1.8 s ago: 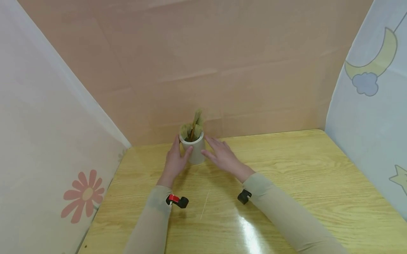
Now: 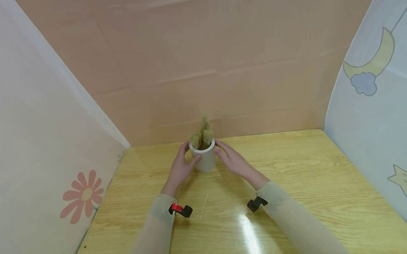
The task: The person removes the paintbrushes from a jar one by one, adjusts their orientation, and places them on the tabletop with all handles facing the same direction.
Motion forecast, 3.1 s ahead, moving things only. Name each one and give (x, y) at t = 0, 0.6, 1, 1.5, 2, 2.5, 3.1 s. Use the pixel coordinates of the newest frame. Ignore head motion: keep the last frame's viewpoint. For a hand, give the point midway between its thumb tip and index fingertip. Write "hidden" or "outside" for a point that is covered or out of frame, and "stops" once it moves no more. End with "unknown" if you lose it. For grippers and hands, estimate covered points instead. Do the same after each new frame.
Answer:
white ceramic jar: (203, 155) (210, 160) (214, 162) (221, 165) (223, 167) stops
left hand: (198, 148) (207, 153) (213, 156) (214, 158) (220, 161) (225, 161) (226, 162)
right hand: (217, 145) (227, 148) (232, 149) (238, 148) (239, 149) (240, 149) (247, 148)

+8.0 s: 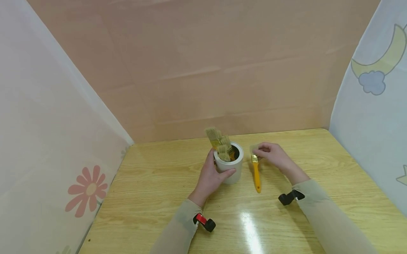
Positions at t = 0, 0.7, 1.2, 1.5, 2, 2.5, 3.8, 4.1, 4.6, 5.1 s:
right hand: (257, 152) (255, 156) (254, 158) (254, 159) (255, 157) (256, 153) (246, 135) (240, 136) (233, 139) (231, 141)

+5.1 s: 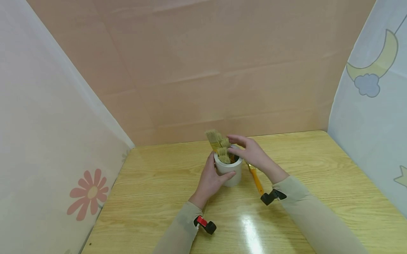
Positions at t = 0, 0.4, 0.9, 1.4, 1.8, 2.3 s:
wide yellow-handled paintbrush: (225, 143) (225, 144) (229, 146) (231, 147) (233, 147) (236, 145)
right hand: (231, 144) (230, 144) (233, 147) (234, 148) (235, 145) (240, 139)

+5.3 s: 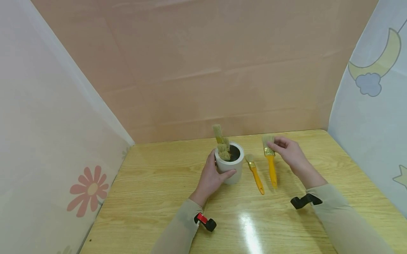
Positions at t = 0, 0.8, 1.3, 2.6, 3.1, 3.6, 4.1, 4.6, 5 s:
wide yellow-handled paintbrush: (270, 159) (268, 168) (266, 171) (265, 173) stops
right hand: (273, 144) (269, 150) (268, 153) (267, 156) (267, 156) (267, 152) (267, 146) (260, 143) (252, 145)

